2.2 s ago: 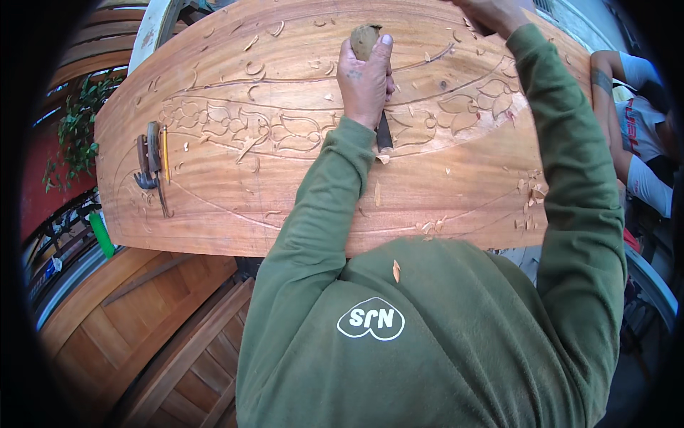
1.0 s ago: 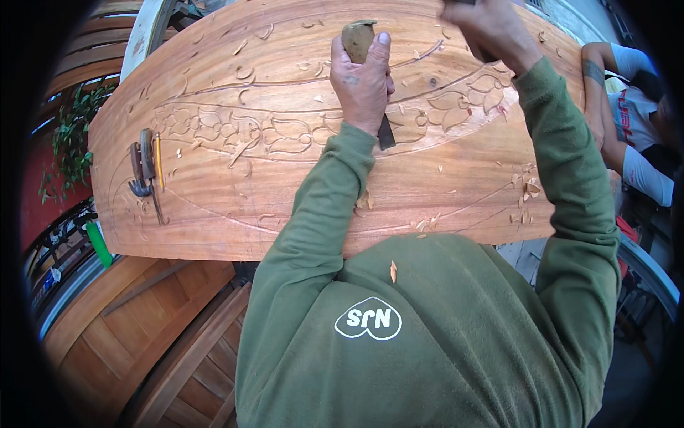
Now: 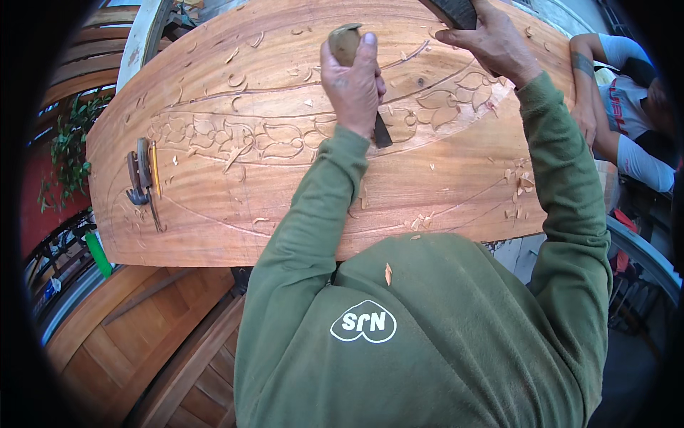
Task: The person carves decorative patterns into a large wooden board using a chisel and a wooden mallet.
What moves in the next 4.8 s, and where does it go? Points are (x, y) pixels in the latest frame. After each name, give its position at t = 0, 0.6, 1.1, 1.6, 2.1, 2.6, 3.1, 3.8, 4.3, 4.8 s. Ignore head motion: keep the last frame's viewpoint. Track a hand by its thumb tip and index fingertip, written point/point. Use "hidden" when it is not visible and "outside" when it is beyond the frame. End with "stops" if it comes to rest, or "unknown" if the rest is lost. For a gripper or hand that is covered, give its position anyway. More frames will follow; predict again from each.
wood-handled flat chisel: (362, 86) (376, 81) (381, 83) (382, 85) (381, 87) (379, 82) (392, 80) (387, 88) (346, 88) (362, 91)
dark wooden block mallet: (451, 11) (493, 18) (493, 26) (392, 14) (385, 15) (471, 16) (490, 23) (417, 10) (493, 32) (423, 7)
left hand: (368, 36)/(356, 40) (392, 34)/(382, 41) (402, 40)/(389, 46) (405, 46)/(390, 49) (402, 44)/(387, 49) (389, 34)/(379, 41) (415, 38)/(398, 41) (410, 49)/(395, 50) (354, 38)/(340, 42) (381, 49)/(366, 51)
right hand: (442, 35)/outside outside (467, 18)/outside (453, 47)/outside (446, 53)/(408, 1) (455, 30)/outside outside (463, 52)/outside (467, 48)/(493, 4) (445, 40)/outside

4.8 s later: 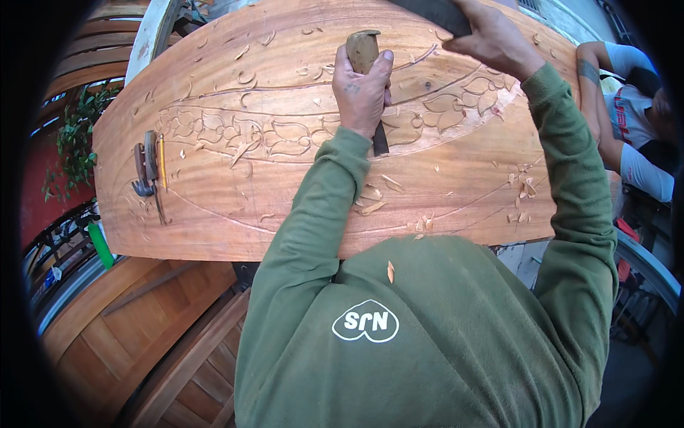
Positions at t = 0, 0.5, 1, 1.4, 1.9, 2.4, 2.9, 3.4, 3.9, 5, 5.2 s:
wood-handled flat chisel: (371, 92) (381, 97) (350, 202) (398, 226) (389, 170) (314, 242) (232, 187) (218, 175) (215, 166) (211, 160) (211, 160)
dark wooden block mallet: (433, 11) (411, 22) (495, 163) (492, 164) (488, 160) (507, 149) (498, 158) (505, 157) (511, 156) (437, 191) (439, 190)
left hand: (391, 51)/(376, 53) (409, 61)/(395, 56) (369, 207)/(348, 171) (409, 240)/(405, 203) (400, 182)/(391, 146) (329, 253)/(322, 220) (255, 183)/(239, 162) (243, 165)/(218, 144) (237, 161)/(210, 142) (231, 152)/(206, 138) (230, 153)/(206, 138)
right hand: (453, 44)/outside (459, 70)/(439, 2) (498, 203)/(529, 163) (496, 203)/(529, 169) (499, 197)/(526, 176) (505, 185)/(534, 176) (486, 191)/(519, 194) (491, 188)/(520, 194) (497, 185)/(525, 192) (470, 204)/(484, 192) (484, 199)/(489, 192)

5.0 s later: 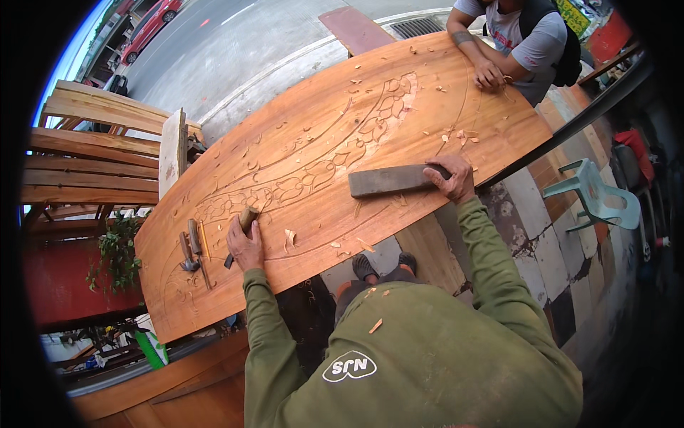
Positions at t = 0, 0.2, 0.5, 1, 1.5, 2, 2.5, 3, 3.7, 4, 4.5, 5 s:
wood-handled flat chisel: (242, 231) (241, 231) (240, 233) (241, 232) (242, 233) (244, 233) (245, 234) (247, 236) (259, 238) (303, 216) (324, 212) (316, 209)
dark wooden block mallet: (398, 180) (398, 179) (398, 179) (397, 178) (399, 178) (400, 178) (410, 176) (427, 176) (402, 182) (406, 187) (389, 272) (384, 325)
left hand: (254, 222)/(235, 215) (254, 223)/(235, 216) (253, 222)/(235, 216) (250, 223)/(234, 216) (251, 223)/(234, 217) (252, 225)/(236, 219) (256, 225)/(237, 219) (260, 226)/(240, 219) (276, 228)/(255, 210) (329, 224)/(326, 210) (341, 233)/(341, 227) (333, 227)/(331, 219)
right hand: (423, 173)/(431, 162) (430, 163)/(435, 160) (431, 160)/(436, 158) (432, 158)/(437, 156) unknown

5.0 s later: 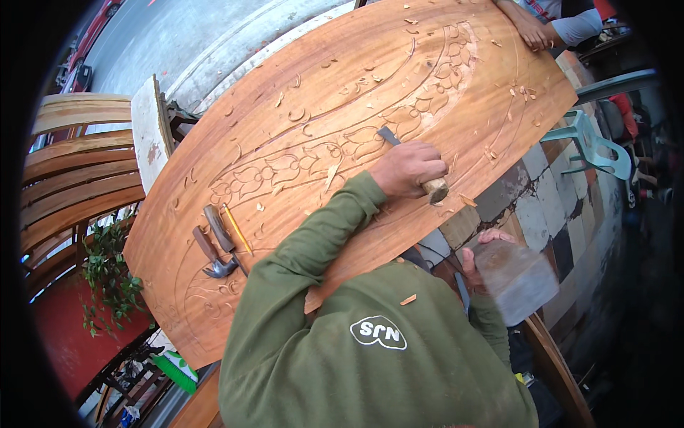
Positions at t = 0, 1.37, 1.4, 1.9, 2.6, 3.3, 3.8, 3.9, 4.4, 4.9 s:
wood-handled flat chisel: (413, 164) (405, 165) (404, 160) (402, 161) (393, 139) (423, 149) (415, 149) (421, 151) (418, 146) (431, 144)
dark wooden block mallet: (513, 278) (424, 250) (417, 215) (430, 254) (424, 187) (472, 234) (445, 196) (469, 247) (440, 203) (474, 203)
left hand: (435, 182)/(439, 174) (420, 189)/(424, 182) (419, 189)/(424, 182) (420, 186)/(421, 178) (414, 167)/(412, 158) (443, 169)/(447, 160) (438, 169)/(441, 161) (439, 169)/(441, 163) (439, 169)/(440, 157) (450, 163)/(454, 155)
right hand: (463, 244)/(492, 228) (455, 212)/(461, 196) (454, 210)/(460, 194) (458, 212)/(467, 196) (454, 201)/(469, 176) (470, 233)/(502, 216) (472, 191)/(485, 164) (473, 196)/(488, 169) (468, 183)/(474, 159) (482, 191)/(504, 162)

